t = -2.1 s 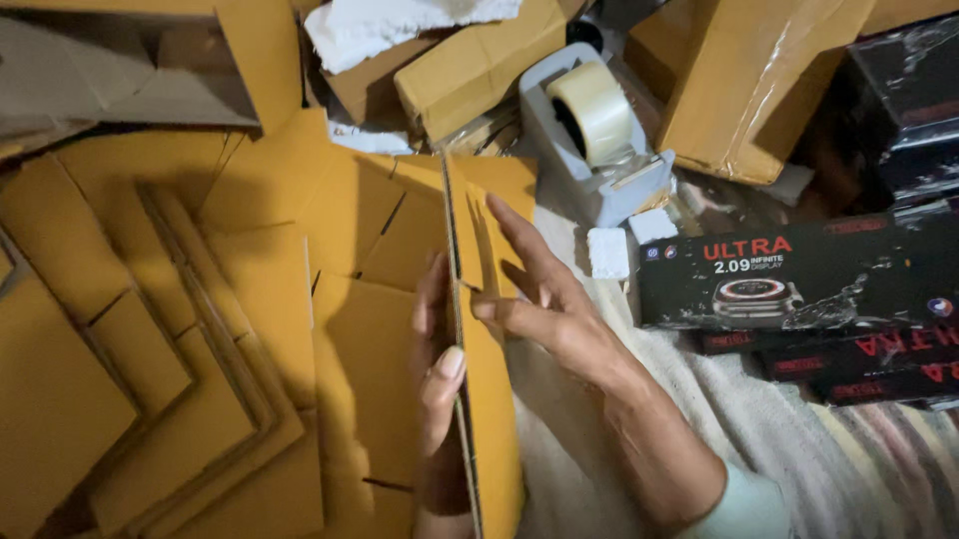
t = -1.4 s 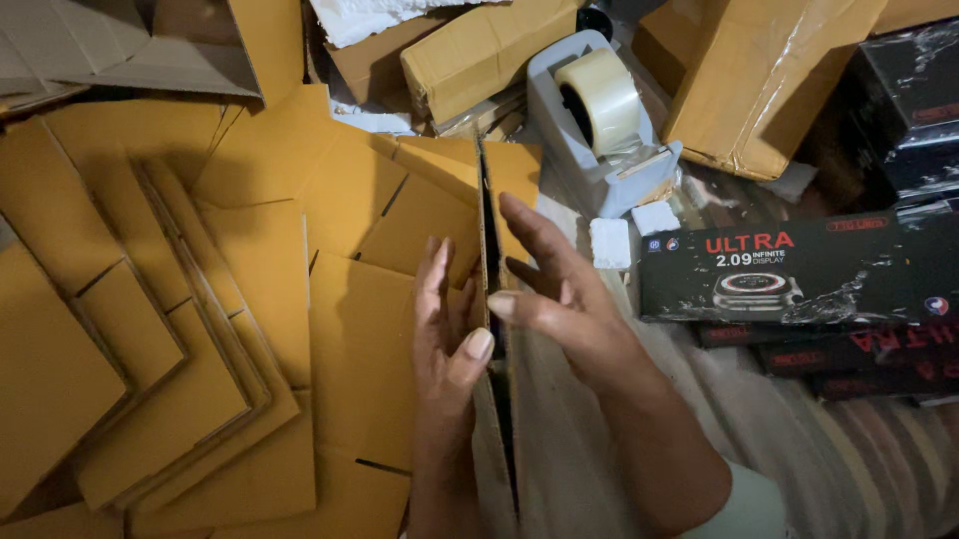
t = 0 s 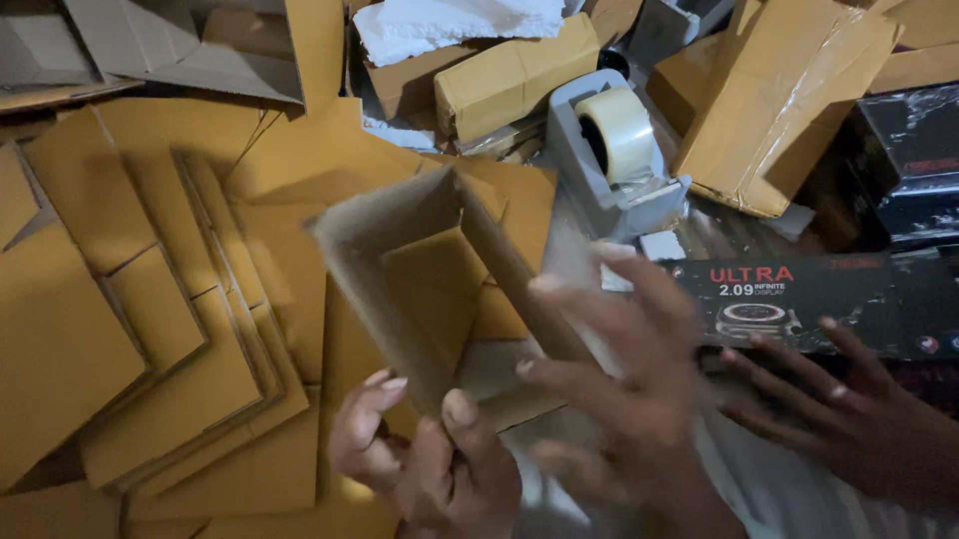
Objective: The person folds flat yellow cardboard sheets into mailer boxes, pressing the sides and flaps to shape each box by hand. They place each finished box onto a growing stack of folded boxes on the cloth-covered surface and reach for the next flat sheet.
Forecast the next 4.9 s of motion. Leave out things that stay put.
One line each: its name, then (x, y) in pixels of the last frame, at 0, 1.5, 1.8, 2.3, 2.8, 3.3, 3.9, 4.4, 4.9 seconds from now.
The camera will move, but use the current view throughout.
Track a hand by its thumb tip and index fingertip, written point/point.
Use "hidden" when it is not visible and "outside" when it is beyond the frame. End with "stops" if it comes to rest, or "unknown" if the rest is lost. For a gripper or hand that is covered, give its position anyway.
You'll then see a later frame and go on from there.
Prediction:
yellow cardboard mailer box: (457, 307) (566, 404) (565, 402) (568, 407) (573, 411) (571, 401) (557, 409) (562, 425) (561, 423)
left hand: (443, 404)/(447, 415) (454, 360)/(479, 333) (449, 355)/(471, 336) (465, 396)/(455, 410) (459, 383)/(464, 392) (468, 361)/(483, 360) (441, 390)/(468, 311) (482, 377)/(493, 341) (450, 412)/(480, 408)
right hand: (535, 438)/(547, 360) (656, 325)/(625, 244) (662, 310)/(648, 217) (686, 314)/(627, 243) (683, 316)/(634, 237) (672, 325)/(628, 232) (666, 336)/(597, 260) (626, 346)/(585, 316) (623, 365)/(570, 323)

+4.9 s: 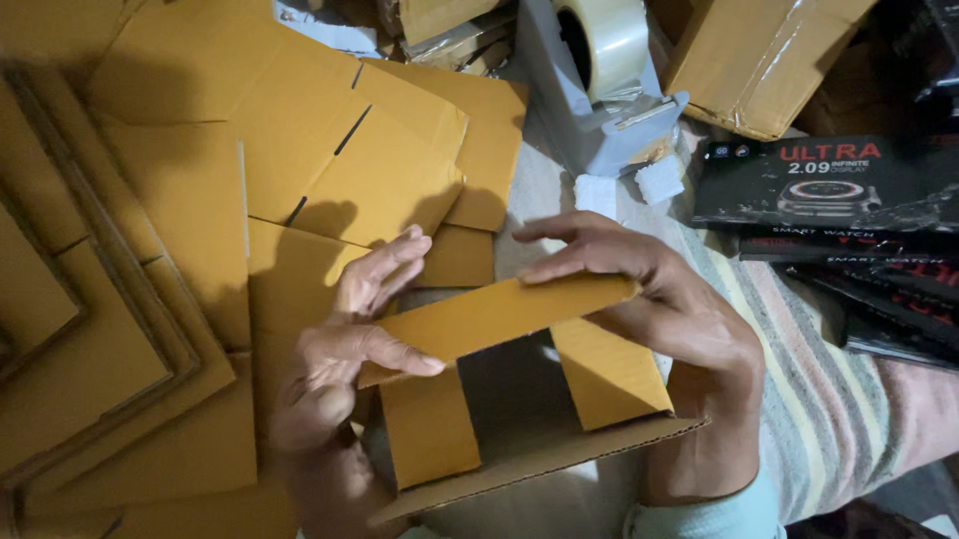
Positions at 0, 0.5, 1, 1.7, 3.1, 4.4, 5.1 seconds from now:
left hand: (384, 383)/(423, 374) (406, 413)/(457, 355) (457, 398)/(454, 308) (463, 315)/(438, 256) (427, 436)/(409, 336) (448, 358)/(436, 324) (486, 326)/(466, 315)
right hand: (592, 316)/(533, 268) (562, 314)/(521, 226) (584, 282)/(532, 223) (550, 287)/(554, 217) (582, 260)/(553, 234) (473, 350)/(492, 318) (549, 306)/(563, 296)

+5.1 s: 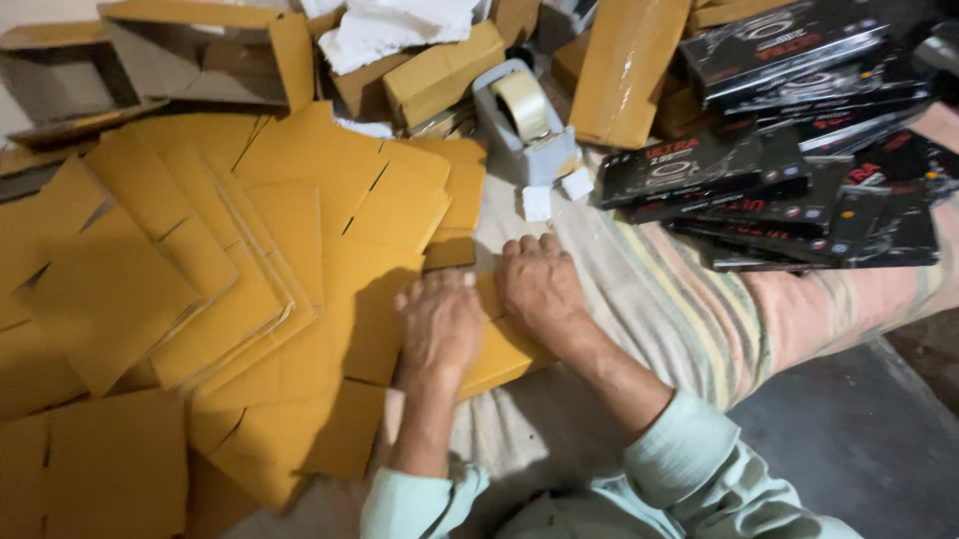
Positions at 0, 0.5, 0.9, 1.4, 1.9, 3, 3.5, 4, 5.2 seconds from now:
left hand: (466, 282)/(456, 283) (483, 275)/(474, 277) (438, 285)/(430, 286) (438, 283)/(433, 293) (435, 286)/(430, 297) (469, 394)/(423, 321) (492, 385)/(445, 317) (490, 374)/(455, 308) (452, 332)/(415, 295)
right hand: (507, 268)/(517, 263) (502, 270)/(515, 265) (478, 283)/(486, 272) (500, 263)/(517, 257) (507, 268)/(515, 241) (548, 321)/(527, 269) (548, 333)/(528, 278) (538, 335)/(515, 283) (523, 302)/(541, 244)

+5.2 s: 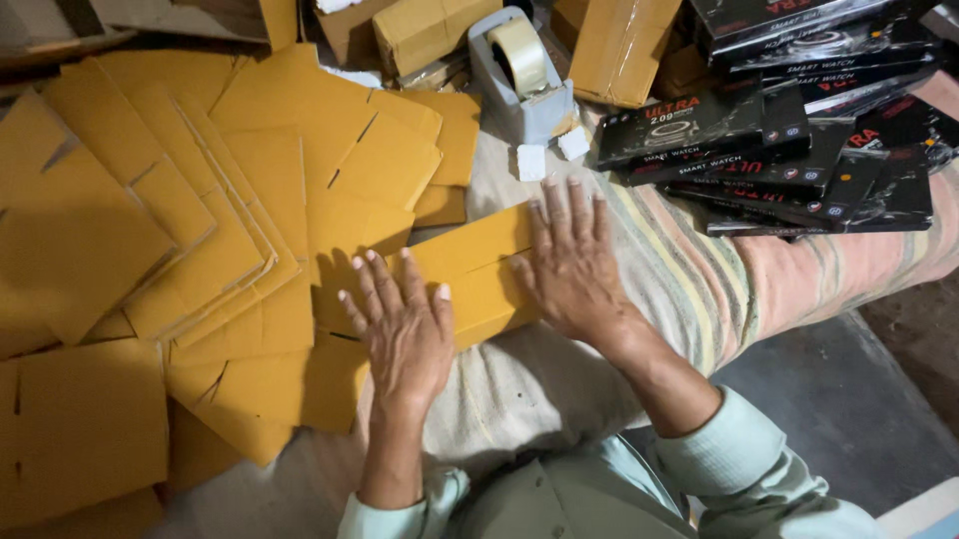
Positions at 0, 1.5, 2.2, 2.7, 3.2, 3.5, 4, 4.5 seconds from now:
left hand: (442, 288)/(405, 249) (449, 237)/(436, 246) (443, 230)/(428, 237) (443, 232)/(429, 242) (440, 231)/(424, 239) (451, 260)/(405, 227) (435, 271)/(407, 234) (431, 269)/(411, 240)
right hand: (515, 260)/(535, 201) (456, 237)/(485, 231) (469, 224)/(495, 218) (475, 222)/(496, 218) (479, 246)/(503, 185) (488, 232)/(508, 185) (470, 255)/(501, 189) (491, 240)/(503, 200)

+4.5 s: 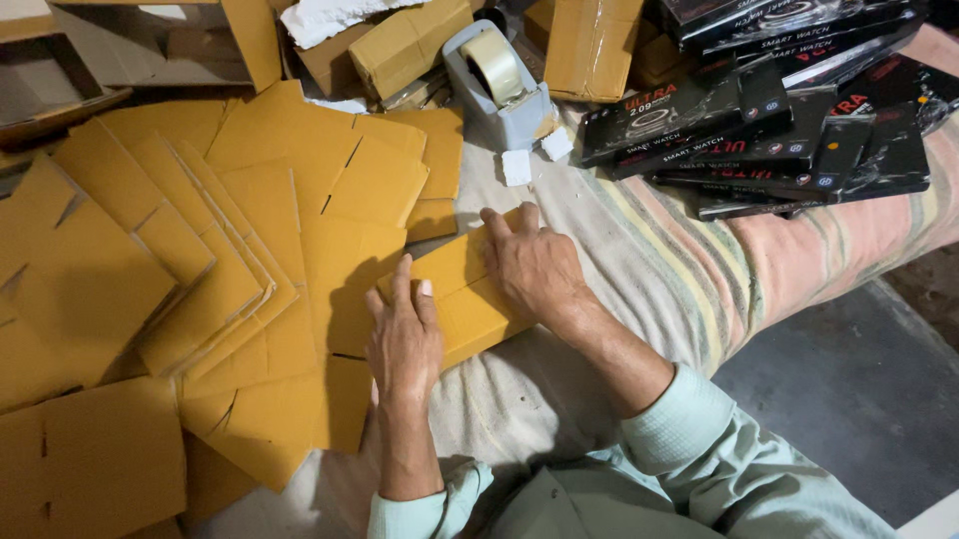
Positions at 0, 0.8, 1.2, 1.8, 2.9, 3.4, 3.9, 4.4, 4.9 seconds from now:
left hand: (424, 285)/(403, 258) (421, 260)/(395, 263) (414, 261)/(397, 272) (453, 275)/(421, 241) (445, 268)/(422, 241) (431, 252)/(418, 255) (417, 254)/(408, 250) (475, 340)/(418, 277) (492, 347)/(428, 279)
right hand: (481, 250)/(490, 209) (482, 241)/(502, 225) (489, 244)/(504, 222) (483, 242)/(506, 226) (451, 260)/(461, 213) (437, 242)/(448, 220) (464, 261)/(473, 222) (478, 330)/(450, 250) (518, 334)/(491, 228)

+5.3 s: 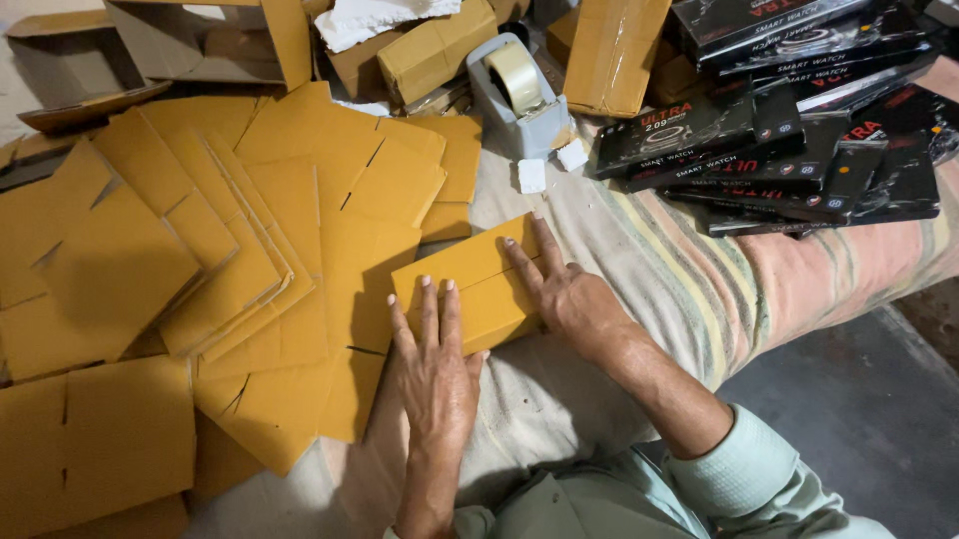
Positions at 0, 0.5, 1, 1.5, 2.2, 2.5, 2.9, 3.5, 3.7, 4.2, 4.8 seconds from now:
yellow cardboard mailer box: (472, 289) (475, 287) (481, 289) (482, 290) (479, 267) (482, 283) (492, 297) (492, 294) (498, 291) stops
left hand: (491, 352)/(447, 279) (473, 322)/(442, 281) (423, 308)/(414, 290) (466, 368)/(387, 293) (451, 364)/(403, 287) (413, 322)/(391, 291) (447, 368)/(406, 322) (452, 357)/(412, 323) (513, 351)/(495, 317) (515, 312)/(487, 273) (527, 319)/(491, 265)
right hand: (545, 318)/(511, 235) (509, 330)/(520, 233) (518, 271)/(547, 228) (556, 343)/(559, 217) (549, 307)/(554, 226) (585, 324)/(560, 260) (570, 302)/(569, 249) (555, 323)/(571, 256) (561, 331)/(576, 266) (583, 326)/(589, 262) (602, 271)/(545, 277)

